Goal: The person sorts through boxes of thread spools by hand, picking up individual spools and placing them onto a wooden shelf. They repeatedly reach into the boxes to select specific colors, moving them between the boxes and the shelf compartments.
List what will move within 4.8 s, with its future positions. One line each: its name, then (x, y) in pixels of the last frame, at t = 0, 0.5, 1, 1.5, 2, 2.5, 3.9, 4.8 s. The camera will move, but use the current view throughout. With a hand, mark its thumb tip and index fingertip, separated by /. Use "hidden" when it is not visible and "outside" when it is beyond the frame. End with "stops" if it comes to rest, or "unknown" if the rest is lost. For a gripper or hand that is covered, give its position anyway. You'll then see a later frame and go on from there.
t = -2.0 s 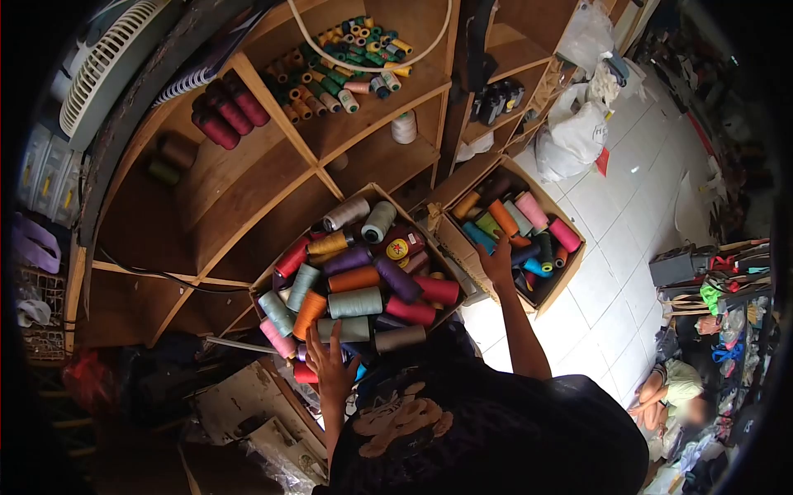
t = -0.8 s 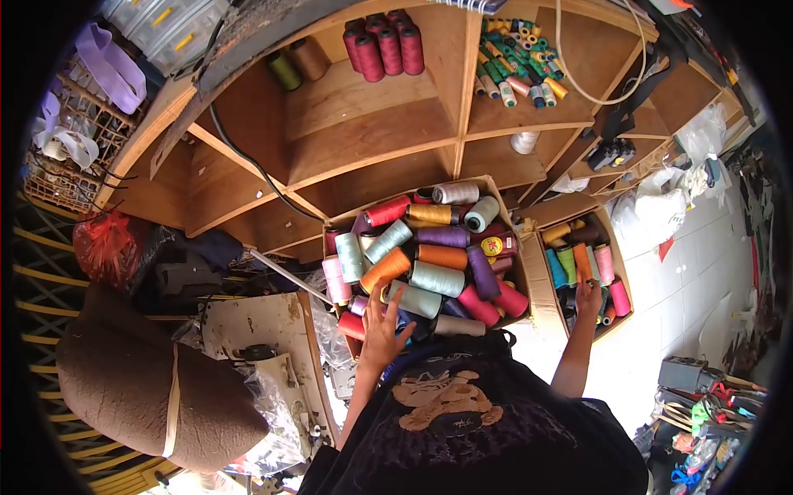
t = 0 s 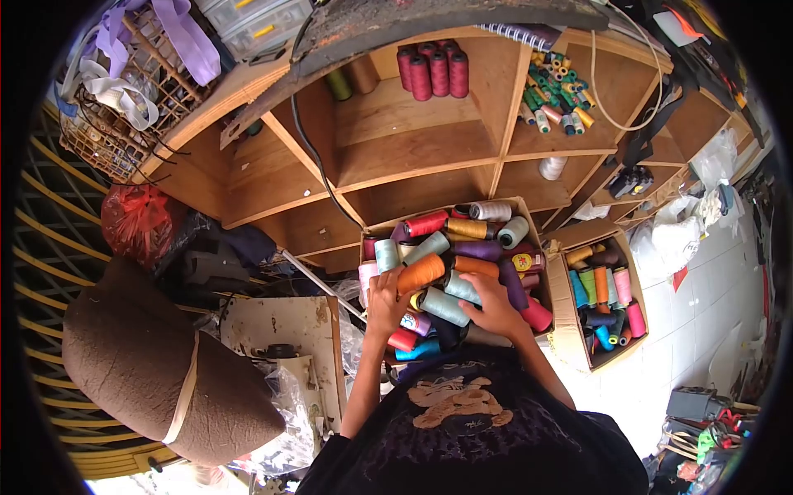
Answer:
maroon thread spool: hidden hidden hidden hidden hidden (530, 256) (478, 257) (480, 261)
left hand: (413, 293)/(402, 266) (409, 316)/(400, 288) (407, 319)/(395, 293) (394, 318)/(382, 295) (392, 326)/(382, 304) (389, 326)/(380, 306) (449, 261)/(451, 263) (434, 263)/(435, 261)
right hand: (464, 302)/(465, 276) (489, 299)/(495, 274) (501, 262)/(509, 244) (548, 259)/(554, 247) (513, 249)/(521, 244) (526, 261)/(539, 246) (486, 292)/(489, 259) (492, 293)/(488, 262)

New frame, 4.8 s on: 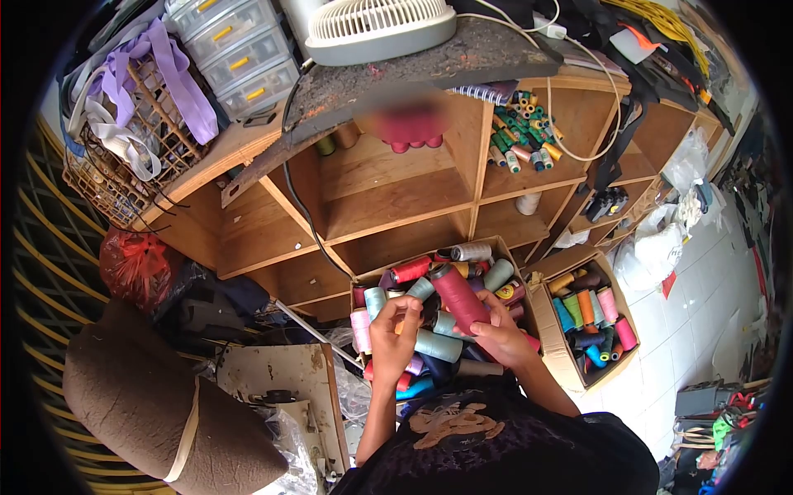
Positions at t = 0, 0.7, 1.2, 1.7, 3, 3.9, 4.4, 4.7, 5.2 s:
maroon thread spool: (460, 299) (434, 295) (418, 179) (437, 137) stops
bright red thread spool: (399, 380) (399, 380) (399, 380) (399, 380) (399, 380) (399, 380) (390, 370) (385, 371) (361, 325)
left hand: (419, 305)/(420, 303) (433, 295)/(429, 278) (430, 183)/(413, 165) (445, 150)/(426, 137) (443, 330)/(440, 311) (381, 376)/(358, 362) (414, 387)/(367, 355) (407, 386)/(363, 355) (378, 346)/(345, 302)
right hand: (473, 327)/(468, 300) (469, 317)/(460, 303) (488, 307)/(482, 301) (525, 313)/(520, 306) (524, 330)/(529, 320) (511, 322)/(511, 312) (476, 346)/(475, 335) stops

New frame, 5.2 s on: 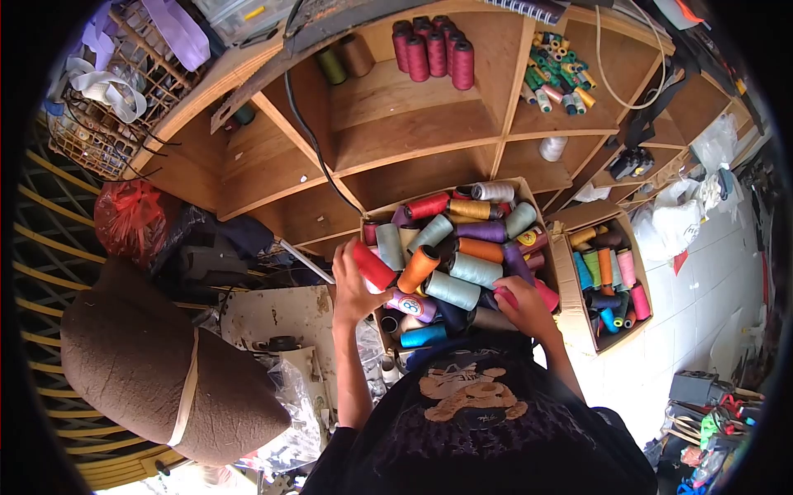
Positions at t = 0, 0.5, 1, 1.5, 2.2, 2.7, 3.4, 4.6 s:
maroon thread spool: (370, 233) (369, 232) (369, 232) (368, 232) (359, 226) (331, 245) (471, 228) (438, 73)
bright red thread spool: (372, 266) (414, 237) (407, 231) (407, 231) (407, 231) (407, 231) (407, 231) hidden
left hand: (390, 289)/(354, 240) (392, 267)/(438, 216) (372, 239)/(379, 204) (370, 240)/(369, 224) (348, 241)/(342, 234) (315, 267)/(306, 260) (448, 254)/(434, 224) (442, 89)/(426, 82)
right hand: (498, 298)/(498, 285) (498, 299)/(498, 286) (494, 296)/(493, 282) (495, 291)/(494, 277) (481, 284)/(479, 271) (447, 286)/(440, 268) (461, 255)/(468, 220) (527, 265)/(531, 245)

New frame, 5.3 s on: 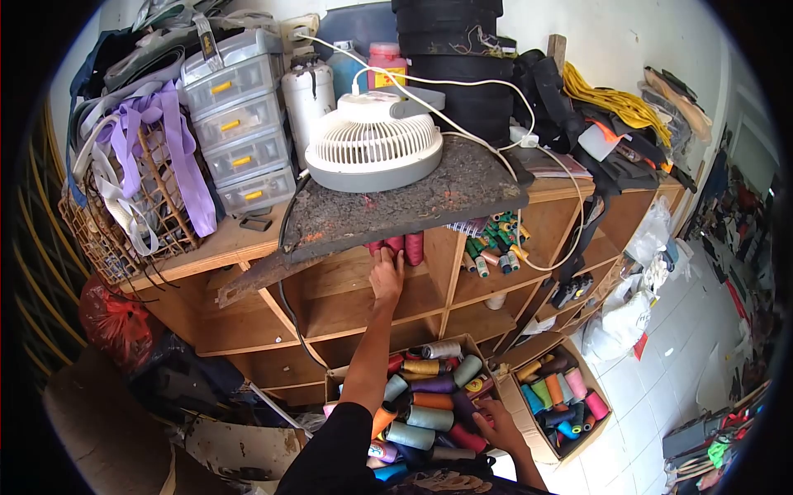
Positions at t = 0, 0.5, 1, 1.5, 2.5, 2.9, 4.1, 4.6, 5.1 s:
left hand: (400, 253)/(391, 256) (400, 255)/(393, 257) (397, 255)/(392, 258) (402, 256)/(393, 257) (381, 252)/(376, 250) (398, 256)/(375, 249) (394, 262)/(386, 259) (382, 257)/(380, 259) (386, 260)/(379, 258)

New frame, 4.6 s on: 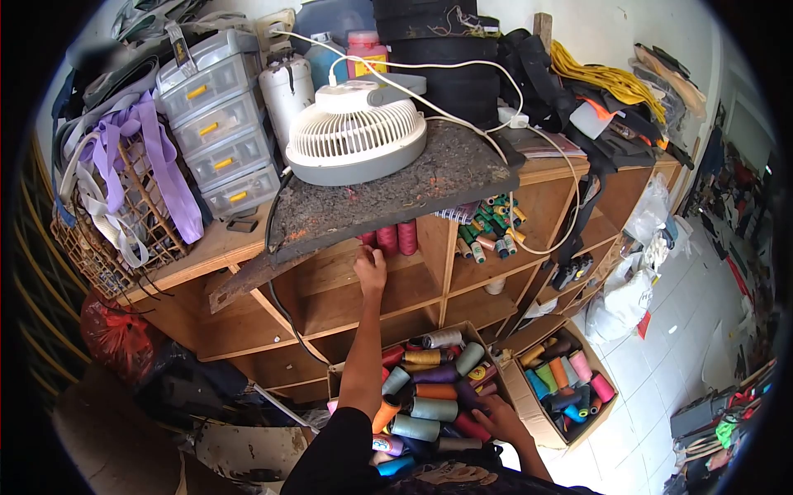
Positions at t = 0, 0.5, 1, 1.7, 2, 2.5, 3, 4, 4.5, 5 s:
left hand: (375, 249)/(373, 251) (380, 251)/(372, 250) (386, 258)/(372, 250) (362, 410)/(347, 394) (368, 409)/(352, 392) (368, 436)/(352, 419) (372, 459)/(359, 446) (364, 451)/(352, 446) (367, 454)/(360, 448) (332, 458)/(326, 454)
right hand: (474, 414)/(479, 400) (474, 413)/(478, 400) (479, 413)/(483, 399) (460, 418)/(462, 412) (468, 418)/(474, 412) (500, 418)/(509, 401) (499, 422)/(505, 405) (497, 422)/(502, 408) (496, 421)/(502, 407) (491, 415)/(496, 402)

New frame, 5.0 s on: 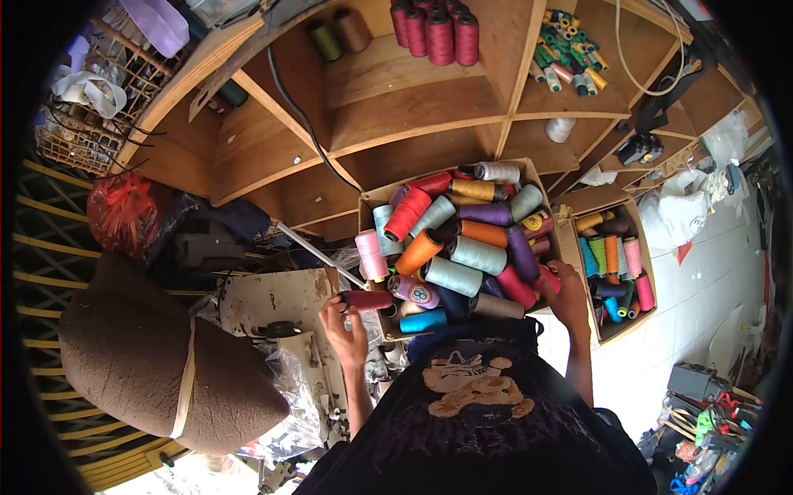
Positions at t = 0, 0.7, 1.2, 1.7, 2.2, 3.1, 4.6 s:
slim maroon thread spool: (365, 301) (446, 285) (456, 276) (468, 268) (476, 272) (483, 277) (467, 139)
left hand: (352, 309)/(346, 304) (415, 283)/(414, 281) (467, 303)/(461, 297) (438, 289)/(436, 284) (445, 297)/(419, 260) (411, 256)/(410, 256) (465, 157)/(458, 131)
right hand: (543, 280)/(551, 265) (452, 307)/(459, 272) (466, 296)/(449, 257) (506, 281)/(506, 233) (505, 285)/(503, 262) (519, 296)/(520, 292) (538, 247)/(551, 201)

